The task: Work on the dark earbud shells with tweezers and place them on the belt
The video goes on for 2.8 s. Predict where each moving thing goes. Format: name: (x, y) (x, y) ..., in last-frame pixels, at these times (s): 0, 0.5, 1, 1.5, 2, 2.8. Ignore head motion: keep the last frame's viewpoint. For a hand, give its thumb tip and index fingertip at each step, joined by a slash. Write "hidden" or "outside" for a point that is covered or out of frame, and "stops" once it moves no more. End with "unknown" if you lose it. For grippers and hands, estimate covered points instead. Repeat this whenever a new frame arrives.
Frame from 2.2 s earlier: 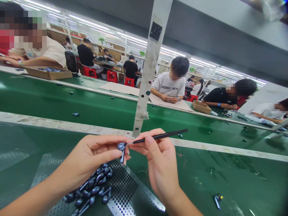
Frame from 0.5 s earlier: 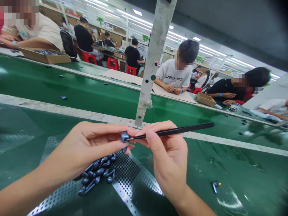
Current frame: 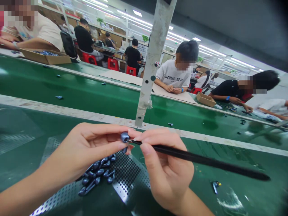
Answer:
black tweezers: (189, 157) (148, 182) (153, 181) (158, 176) (162, 177) (157, 179)
left hand: (131, 145)/(133, 132) (128, 148)/(126, 132) stops
right hand: (139, 149)/(138, 147) (126, 172)/(116, 178) (123, 176)/(116, 178) (136, 163)/(120, 162) (135, 168)/(126, 162) (138, 164)/(124, 163)

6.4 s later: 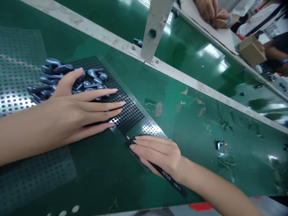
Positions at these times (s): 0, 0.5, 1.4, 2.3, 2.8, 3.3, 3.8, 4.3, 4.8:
black tweezers: (158, 169) (158, 168) (169, 137) (176, 112) (190, 68) hidden hidden hidden hidden
dark blue earbud shell: (139, 43) (139, 43) (139, 43) (110, 34) outside hidden hidden hidden hidden
left hand: (87, 71)/(109, 96) (85, 71)/(111, 96) (111, 84)/(112, 93) (118, 37)/(119, 34) outside unknown
right hand: (139, 155)/(131, 150) (139, 155)/(130, 150) (145, 140)/(141, 130) (167, 108)/(161, 106) (183, 56)/(170, 67) unknown

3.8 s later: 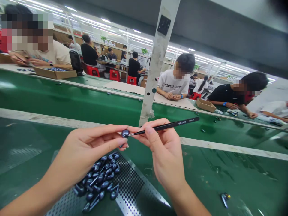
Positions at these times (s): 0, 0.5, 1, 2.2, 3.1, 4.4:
black tweezers: (164, 127) (164, 129) (163, 129) (152, 174) (154, 170) (155, 173)
dark blue earbud shell: (125, 134) (125, 136) (125, 136) (122, 135) (121, 135) (119, 136)
left hand: (124, 140)/(128, 128) (124, 144)/(128, 134) (126, 142)/(128, 134) (122, 141)/(122, 131) (123, 140)/(123, 129) (120, 143)/(119, 132)
right hand: (145, 122)/(146, 129) (143, 127)/(144, 133) (143, 125)/(146, 135) (126, 161)/(120, 159) (125, 159)/(124, 156) (136, 155)/(126, 156)

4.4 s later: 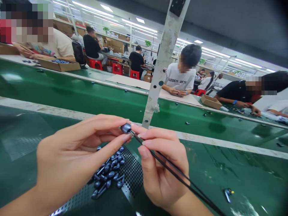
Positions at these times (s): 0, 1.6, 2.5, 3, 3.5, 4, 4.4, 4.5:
black tweezers: (169, 168) (173, 188) (168, 202) (171, 200) (176, 182) (190, 158) (196, 153) (196, 153)
dark blue earbud shell: (187, 123) (187, 123) (187, 123) (187, 123) (187, 123) (187, 123) (180, 118) (178, 118)
left hand: (127, 135)/(127, 124) (128, 171)/(138, 169) (140, 190)/(156, 174) (138, 189)/(155, 176) (139, 191)/(155, 174) (159, 141)/(161, 141) (167, 120)/(165, 117) (166, 118)/(163, 115)
right hand: (147, 148)/(136, 148) (158, 185)/(154, 181) (159, 194)/(153, 187) (159, 189)/(154, 184) (161, 176)/(156, 172) (179, 151)/(179, 150) (187, 147)/(185, 146) (188, 147)/(185, 146)

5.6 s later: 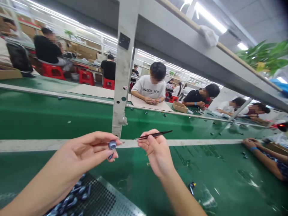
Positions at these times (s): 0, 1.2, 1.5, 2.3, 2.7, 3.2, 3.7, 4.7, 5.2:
black tweezers: (154, 135) (141, 144) (142, 144) (151, 151) (150, 153) (149, 151) (147, 149) (135, 180) (119, 193)
dark blue earbud shell: (112, 146) (104, 154) (105, 153) (105, 154) (105, 155) (104, 155) (105, 155) (104, 155) (100, 156)
left hand: (118, 150)/(118, 142) (108, 160)/(105, 150) (108, 160)/(103, 151) (108, 166)/(101, 154) (107, 163)/(100, 153) (105, 165)/(99, 153) (107, 164)/(102, 152) (106, 164)/(100, 154) (107, 161)/(105, 152)
right hand: (148, 134)/(146, 135) (125, 143)/(128, 148) (124, 143)/(128, 147) (121, 156)/(123, 152) (124, 155)/(123, 154) (126, 152)/(125, 155) (127, 151)/(125, 153) (109, 176)/(109, 173) (96, 191)/(103, 185)

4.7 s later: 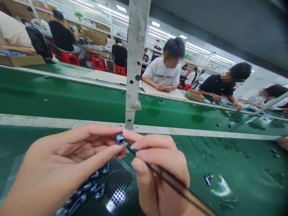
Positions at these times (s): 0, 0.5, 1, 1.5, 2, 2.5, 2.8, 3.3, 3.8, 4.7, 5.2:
black tweezers: (162, 176) (140, 185) (145, 187) (145, 187) (144, 187) (149, 185) (151, 185) (158, 181) (159, 182) (159, 175) (157, 184)
left hand: (121, 148)/(114, 136) (123, 145)/(120, 134) (121, 147)/(119, 136) (121, 144)/(119, 133) (120, 145)/(118, 134) (120, 146)/(117, 134) (121, 147)/(117, 135) (120, 146)/(117, 132) (119, 147)/(117, 134) (81, 163)/(87, 159) (117, 194)/(133, 183)
right hand: (126, 164)/(127, 164) (113, 177)/(119, 176) (115, 178)/(119, 189) (122, 172)/(115, 187) (123, 165)/(113, 190) (126, 182)/(115, 186) (134, 179)/(118, 185) (128, 171)/(118, 177) (137, 171)/(119, 177) (139, 178)/(137, 176) (138, 187)/(134, 182)

